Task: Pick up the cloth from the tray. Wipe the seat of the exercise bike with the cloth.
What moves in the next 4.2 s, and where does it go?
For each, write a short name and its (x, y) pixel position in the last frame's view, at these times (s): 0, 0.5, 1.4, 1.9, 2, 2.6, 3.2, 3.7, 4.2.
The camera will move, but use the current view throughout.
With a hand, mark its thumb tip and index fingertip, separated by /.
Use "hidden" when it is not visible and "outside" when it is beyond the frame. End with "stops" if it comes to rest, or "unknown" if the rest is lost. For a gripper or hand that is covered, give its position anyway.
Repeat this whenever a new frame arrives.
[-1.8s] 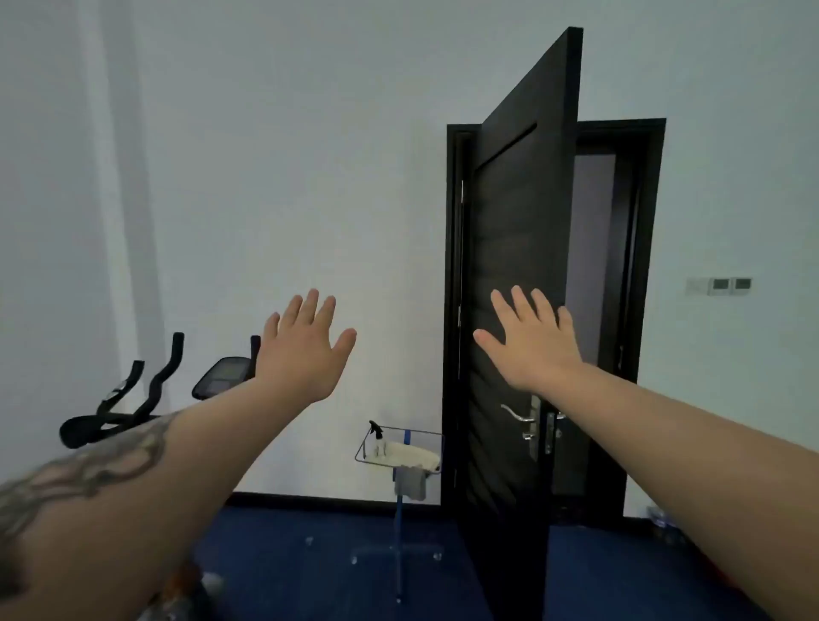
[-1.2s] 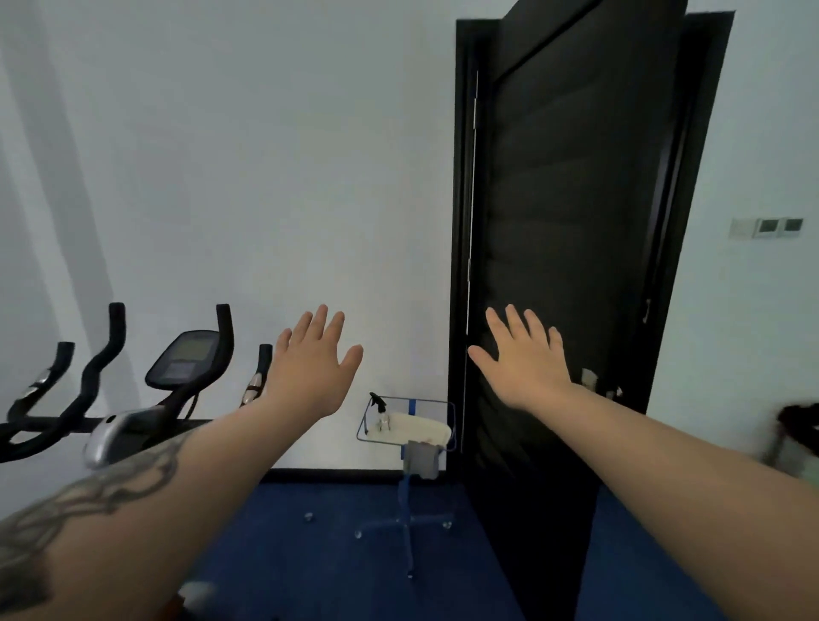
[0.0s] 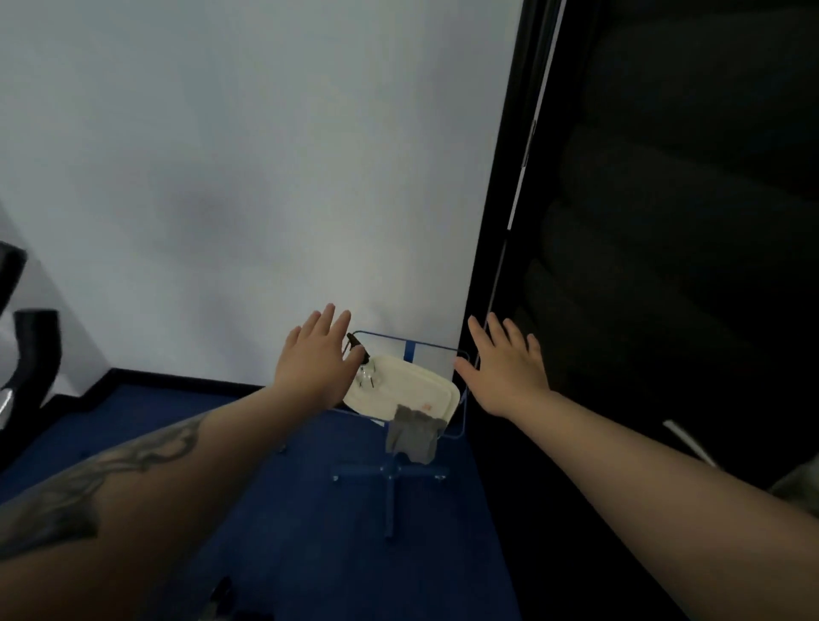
gray cloth: (415, 434) (415, 434) (412, 431) (402, 412) (395, 391) (320, 322) (169, 501) outside hidden
left hand: (361, 341)/(346, 304) (364, 373)/(357, 353) (390, 422)/(384, 411) (381, 400)/(375, 383) (373, 383)/(369, 366) (259, 330)/(235, 322) outside unknown
right hand: (456, 352)/(474, 312) (424, 379)/(438, 358) (415, 432)/(418, 434) (412, 395)/(410, 397) (404, 373)/(401, 376) (321, 298)/(314, 297) (147, 470)/(127, 478) outside unknown

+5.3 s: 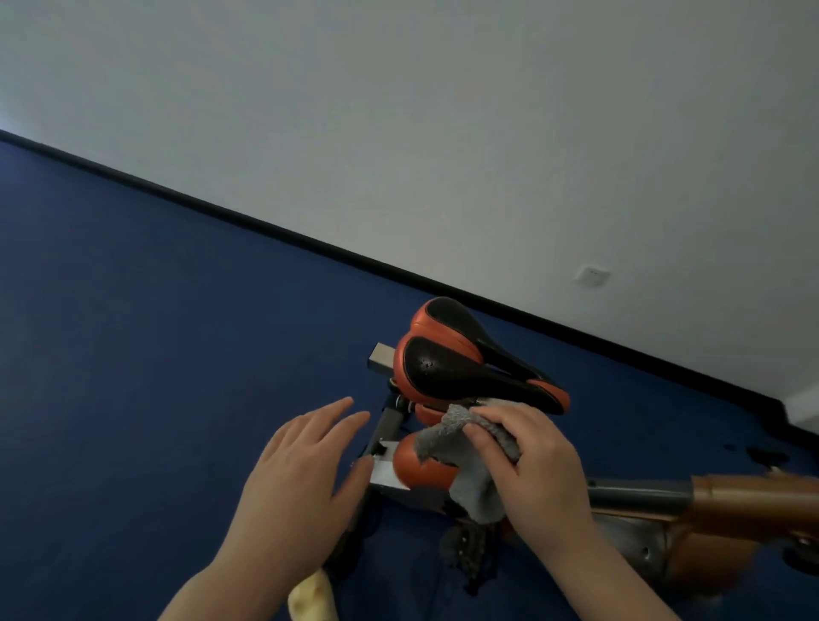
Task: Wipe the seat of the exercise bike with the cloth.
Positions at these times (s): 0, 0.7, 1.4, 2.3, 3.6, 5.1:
gray cloth: (468, 455) (466, 346) (463, 359) (499, 367) (466, 354) (450, 302)
left hand: (376, 451)/(373, 401) (387, 372)/(396, 340) (411, 375)/(413, 324) (423, 364)/(429, 322) (424, 372)/(426, 323) (444, 349)/(427, 308)
right hand: (469, 425)/(469, 415) (466, 338)/(477, 333) (441, 387)/(439, 352) (473, 395)/(475, 356) (448, 392)/(442, 350) (451, 311)/(452, 284)

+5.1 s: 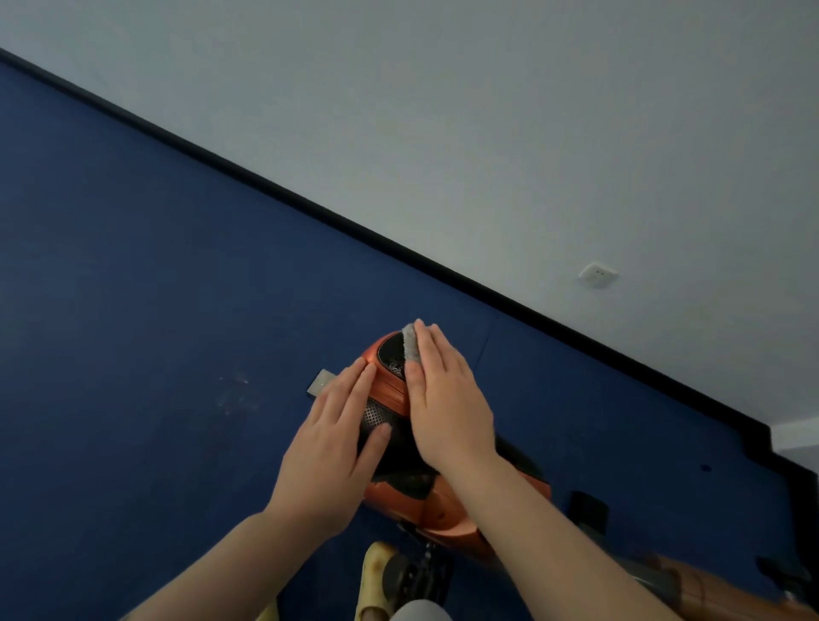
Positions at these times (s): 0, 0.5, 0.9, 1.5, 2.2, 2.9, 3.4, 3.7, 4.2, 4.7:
gray cloth: (411, 343) (392, 332) (406, 332) (417, 357) (505, 454) (435, 425) (443, 426) (501, 447) (505, 444) (468, 392)
left hand: (390, 421)/(374, 356) (389, 423)/(372, 357) (383, 429)/(365, 361) (377, 439)/(361, 368) (375, 443)/(375, 373) (335, 439)/(352, 388) (335, 444)/(345, 388) (404, 443)/(405, 379) (429, 399)/(425, 348) (419, 395)/(420, 351)
right hand: (409, 359)/(418, 316) (394, 341)/(393, 310) (405, 335)/(403, 311) (366, 368)/(361, 332) (487, 475)/(498, 424) (372, 444)/(396, 397) (386, 439)/(412, 391) (462, 477)/(480, 427) (516, 462)/(509, 416) (471, 404)/(462, 374)

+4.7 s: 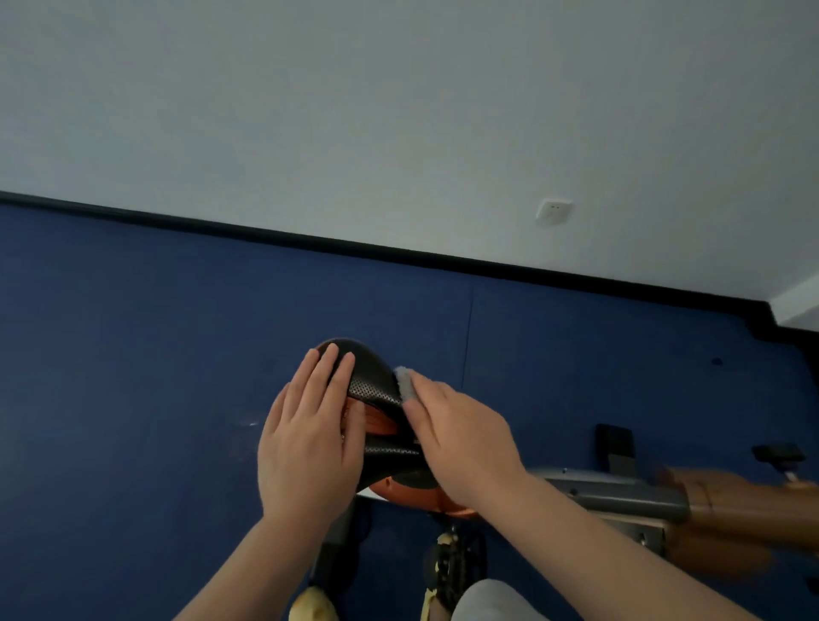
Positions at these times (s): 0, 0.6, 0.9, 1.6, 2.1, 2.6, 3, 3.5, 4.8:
gray cloth: (406, 383) (384, 359) (323, 334) (391, 374) (418, 385) (437, 397) (480, 427) (471, 449) (441, 467)
left hand: (354, 403)/(347, 357) (336, 406)/(340, 369) (338, 407)/(340, 368) (343, 400)/(358, 363) (368, 397)/(399, 368) (368, 394)/(398, 370) (366, 399)/(396, 371) (376, 388)/(396, 377) (370, 390)/(408, 385)
right hand: (408, 395)/(398, 366) (383, 353)/(366, 336) (337, 326)/(318, 334) (391, 382)/(389, 361) (422, 393)/(427, 387) (447, 408)/(444, 399) (425, 402)/(429, 388) (432, 438)/(496, 454) (425, 437)/(476, 473)

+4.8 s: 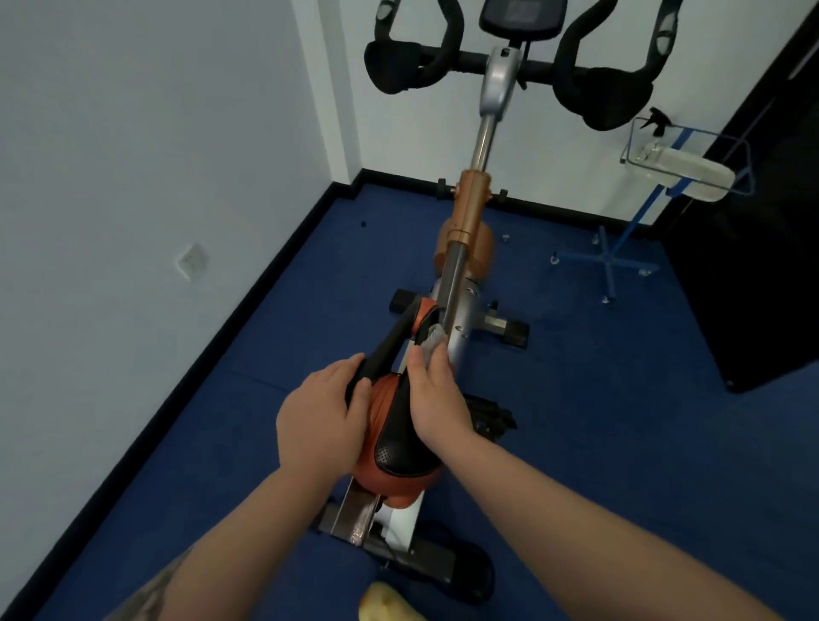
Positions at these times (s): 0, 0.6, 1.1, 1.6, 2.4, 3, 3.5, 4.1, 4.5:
gray cloth: (433, 341) (431, 384) (424, 425) (410, 434) (399, 421) (393, 457) (380, 461) (341, 450) (404, 453)
left hand: (366, 380)/(365, 354) (363, 377)/(361, 353) (366, 385)/(371, 350) (367, 389)/(390, 358) (356, 413)/(395, 383) (338, 416)/(394, 408) (352, 407)/(402, 411) stops
right hand: (413, 339)/(438, 323) (431, 383)/(428, 356) (434, 432)/(434, 396) (382, 456)/(410, 409) (404, 444)/(428, 402) (373, 466)/(425, 484) (359, 462)/(404, 505) (315, 429)/(369, 469) (391, 462)/(438, 502)

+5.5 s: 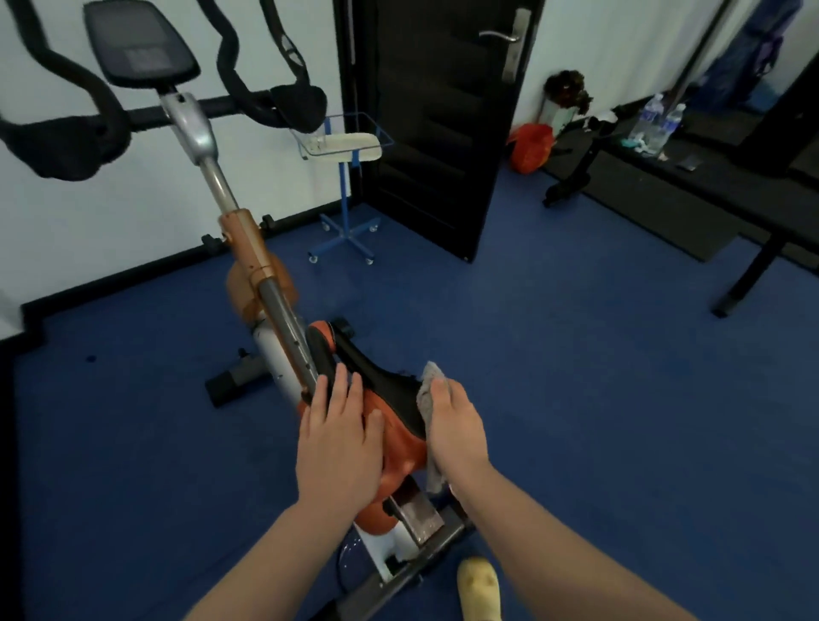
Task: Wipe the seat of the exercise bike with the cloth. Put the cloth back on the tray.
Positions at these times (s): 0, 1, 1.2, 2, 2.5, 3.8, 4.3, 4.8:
gray cloth: (429, 410) (440, 379) (459, 357) (668, 247) (614, 194) (463, 75) (403, 65) (371, 86)
left hand: (373, 405)/(355, 366) (392, 389)/(362, 370) (393, 391)/(360, 366) (627, 263)/(596, 243) (569, 214)/(541, 205) (440, 86)/(424, 84) (369, 72)/(358, 72) (354, 86)/(346, 89)
right hand: (442, 379)/(436, 376) (421, 371)/(418, 359) (455, 359)/(449, 338) (671, 250)/(654, 238) (616, 197)/(602, 186) (463, 77)/(456, 73) (402, 65)/(396, 62) (371, 85)/(367, 86)

